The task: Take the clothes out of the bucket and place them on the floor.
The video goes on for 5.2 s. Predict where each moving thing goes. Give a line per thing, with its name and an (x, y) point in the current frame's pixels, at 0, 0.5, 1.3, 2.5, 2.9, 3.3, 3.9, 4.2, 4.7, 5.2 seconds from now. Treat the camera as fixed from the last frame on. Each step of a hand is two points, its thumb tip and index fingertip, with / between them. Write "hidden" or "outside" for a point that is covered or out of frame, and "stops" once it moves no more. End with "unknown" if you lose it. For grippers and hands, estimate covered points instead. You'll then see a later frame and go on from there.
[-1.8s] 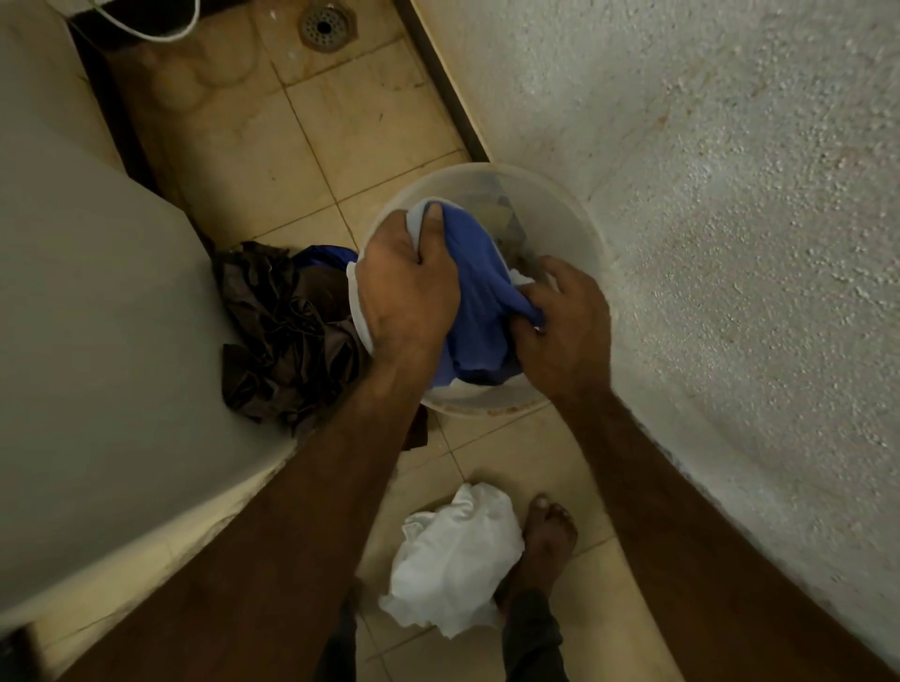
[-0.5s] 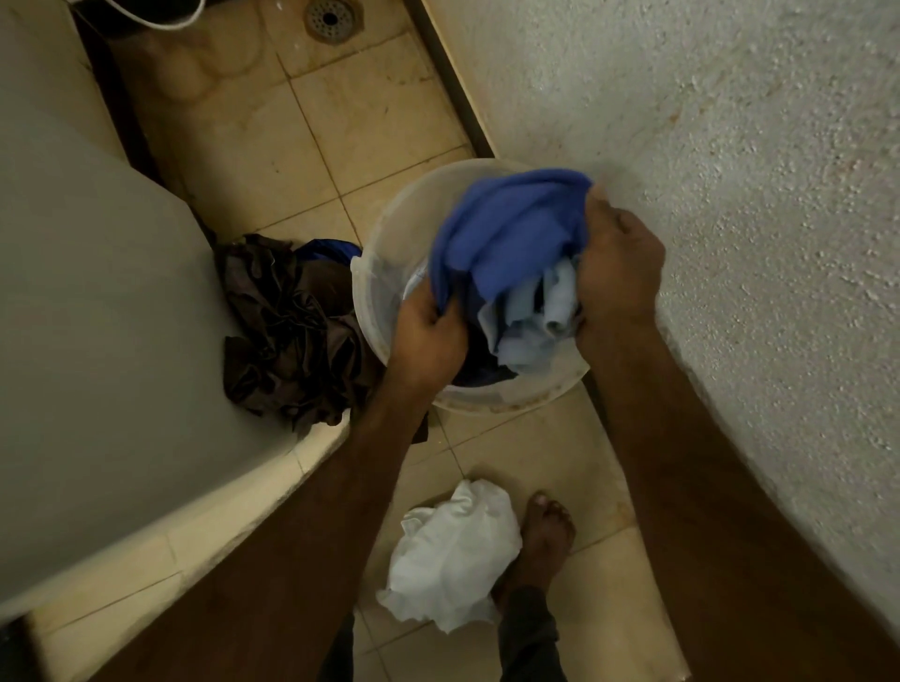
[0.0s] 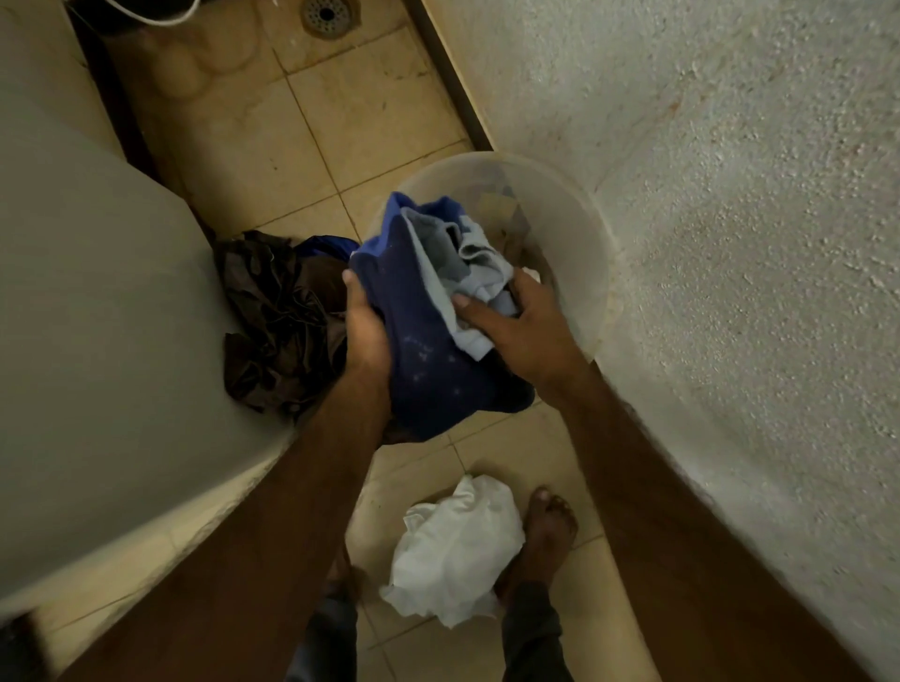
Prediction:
blue, navy and pale blue clothes bundle: (433, 312) (482, 307) (317, 236) (290, 338) (302, 349) stops
white garment: (530, 276) (530, 276) (530, 276) (530, 276) (530, 276) (473, 298) (500, 312) (502, 344) (489, 454) (452, 523)
left hand: (362, 268)/(409, 281) (453, 308)/(450, 312) (319, 262)/(277, 250) (365, 329)/(349, 325) (457, 308)/(456, 296) (470, 344)/(463, 331) (470, 270)/(467, 301) (491, 324)/(480, 329) (476, 470)/(469, 465) (457, 474)/(459, 473)
right hand: (455, 299)/(468, 273) (551, 258)/(544, 247) (361, 267)/(343, 285) (476, 333)/(489, 326) (478, 324)/(490, 282) (488, 319)/(500, 306) (536, 298)/(522, 300) (528, 340)/(520, 360) (508, 475)/(514, 473) (525, 479)/(523, 483)

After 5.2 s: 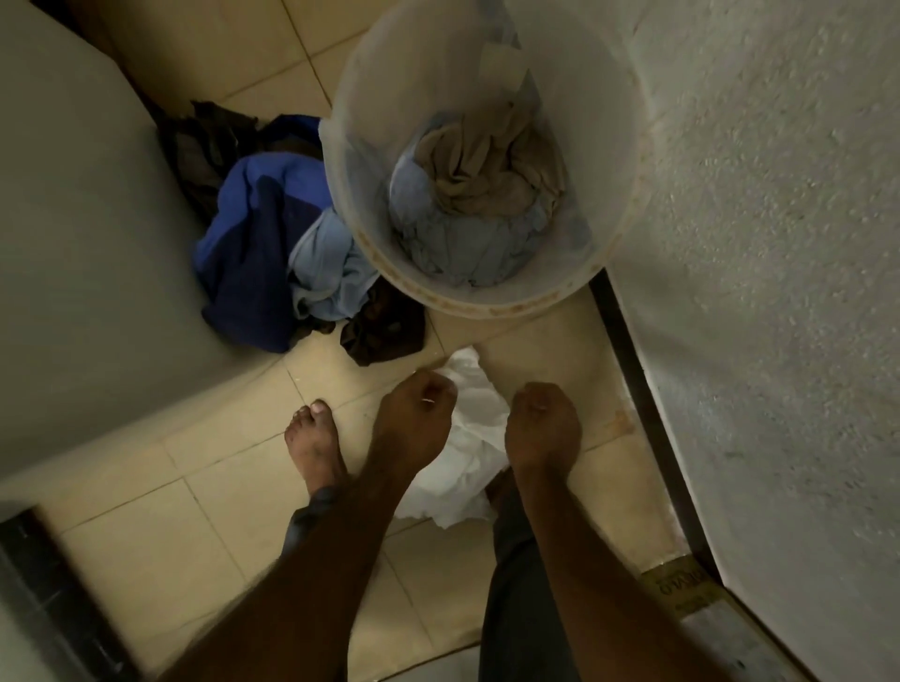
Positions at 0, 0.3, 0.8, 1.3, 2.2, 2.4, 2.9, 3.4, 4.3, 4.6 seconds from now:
beige garment: (488, 164) (488, 164) (460, 149) (459, 128) (142, 136) (168, 179) (238, 244) (169, 310) stops
large grey-blue cloth: (461, 239) (461, 239) (461, 239) (461, 239) (461, 239) (461, 239) (461, 239) (461, 239) (453, 170) (448, 152)
left hand: (450, 385)/(453, 384) (485, 238)/(488, 250) (458, 197)/(464, 202) (462, 172)/(458, 175) (193, 137)/(153, 129) (196, 197)/(172, 182) (250, 223)/(254, 224) (352, 164)/(336, 140) (470, 201)/(444, 166) (505, 220)/(430, 113)
right hand: (523, 390)/(521, 394) (519, 230)/(521, 237) (466, 175)/(475, 126) (488, 129)/(491, 150) (259, 155)/(266, 142) (229, 187)/(247, 178) (292, 189)/(313, 192) (466, 219)/(478, 188) (459, 175)/(466, 185) (473, 168)/(460, 175)

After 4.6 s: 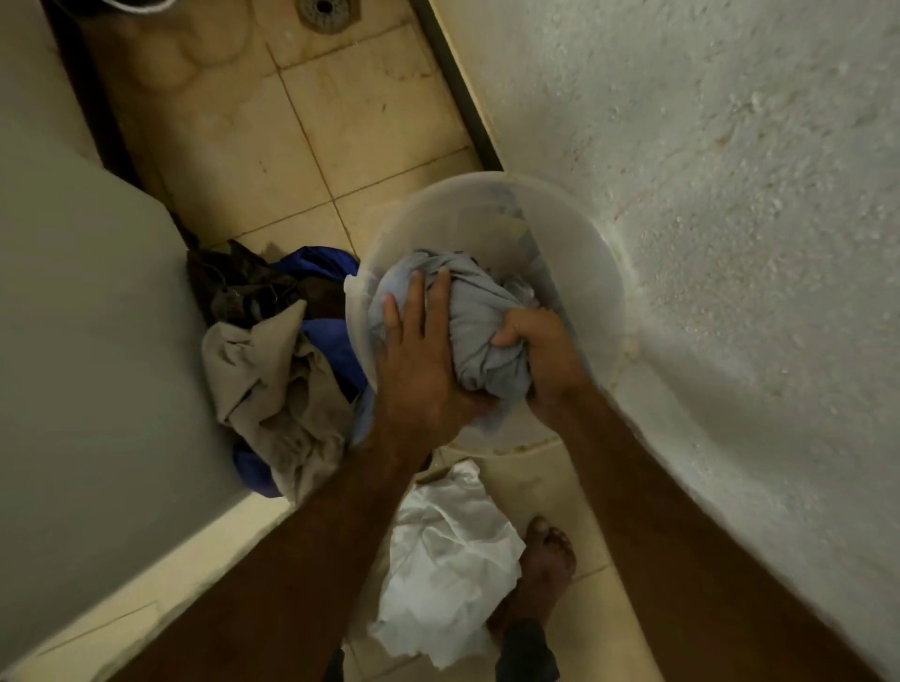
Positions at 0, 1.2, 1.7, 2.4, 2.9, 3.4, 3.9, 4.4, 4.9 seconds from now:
large grey-blue cloth: (461, 321) hidden hidden (322, 347) (318, 343) (299, 342) (311, 352) (285, 338) (300, 336)

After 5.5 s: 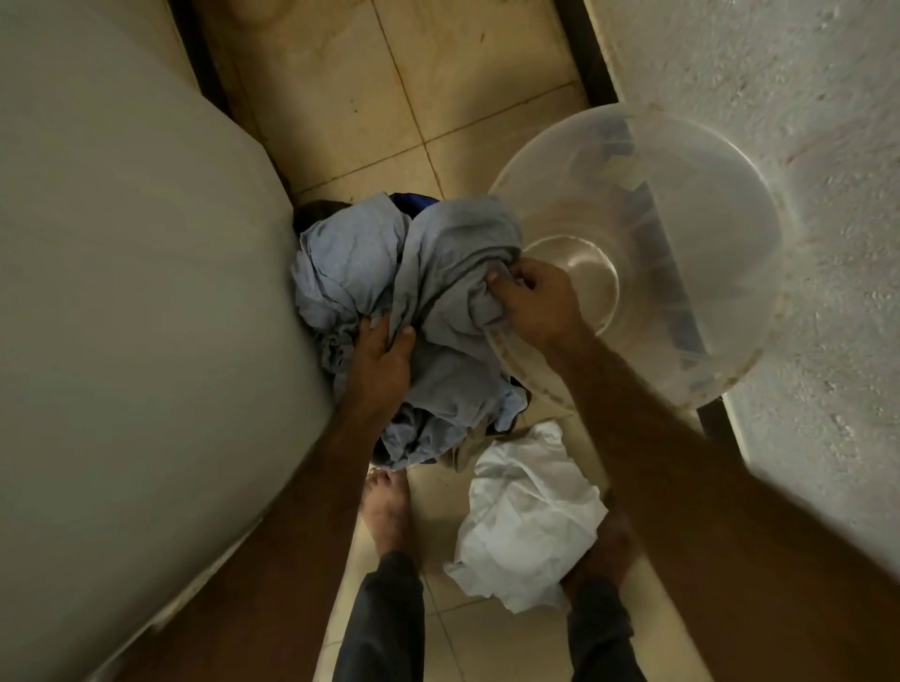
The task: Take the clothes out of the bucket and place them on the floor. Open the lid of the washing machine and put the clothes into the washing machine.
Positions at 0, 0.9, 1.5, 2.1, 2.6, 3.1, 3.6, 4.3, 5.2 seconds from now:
white garment: (530, 503) (530, 503) (530, 503) (530, 503) (562, 528) (533, 514) stops
white garment: (503, 579) (503, 579) (503, 579) (503, 579) (503, 579) (525, 567) (516, 578) stops
large grey-blue cloth: (415, 309) (389, 298) (403, 345) stops
left hand: (405, 326)/(391, 303) (399, 340)/(392, 328) (459, 388)/(415, 353) (538, 529)/(517, 502) (408, 470)/(403, 486) unknown
right hand: (491, 268)/(502, 285) (372, 387)/(384, 323) (495, 489)/(497, 433) (558, 530)/(565, 482) (525, 506)/(548, 463) (524, 502)/(523, 486) (556, 553)/(571, 526) unknown

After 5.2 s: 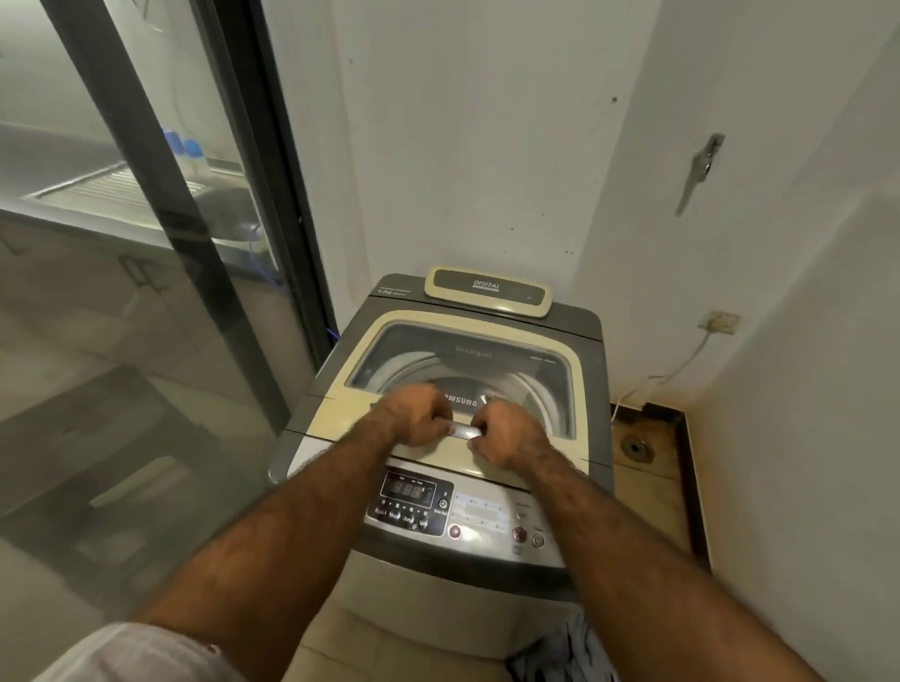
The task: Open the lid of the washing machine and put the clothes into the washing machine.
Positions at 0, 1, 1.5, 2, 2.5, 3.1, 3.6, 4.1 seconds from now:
washing machine lid: (461, 377) (469, 312) (494, 271) (500, 261) (498, 258) (486, 256) stops
left hand: (446, 428)/(445, 426) (452, 299)/(454, 288) (467, 252)/(468, 239) (478, 223)/(479, 214) (480, 212)/(483, 206) (584, 296)/(584, 269) (793, 593)/(797, 567) outside
right hand: (471, 444)/(474, 439) (496, 313)/(501, 302) (511, 260)/(512, 251) (522, 235)/(521, 218) (530, 243)/(524, 206) (592, 329)/(604, 276) (814, 622)/(840, 590) outside

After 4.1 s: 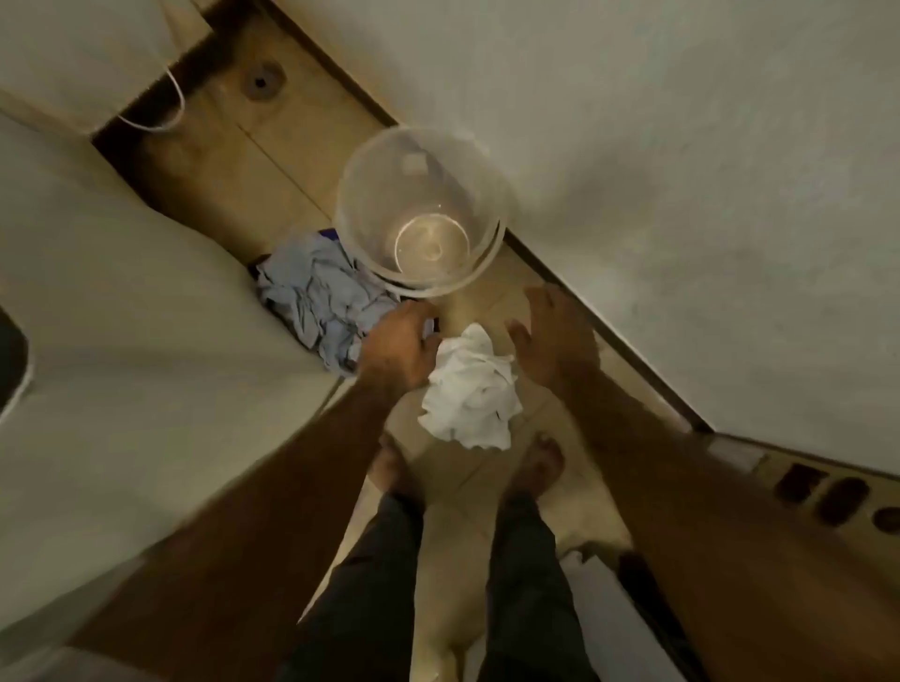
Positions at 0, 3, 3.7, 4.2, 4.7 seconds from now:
white garment: (471, 382) outside hidden hidden hidden
white garment: (468, 427) (266, 101) hidden hidden outside
left hand: (436, 331)/(432, 329) outside/(276, 64) unknown
right hand: (511, 321)/(531, 292) outside unknown

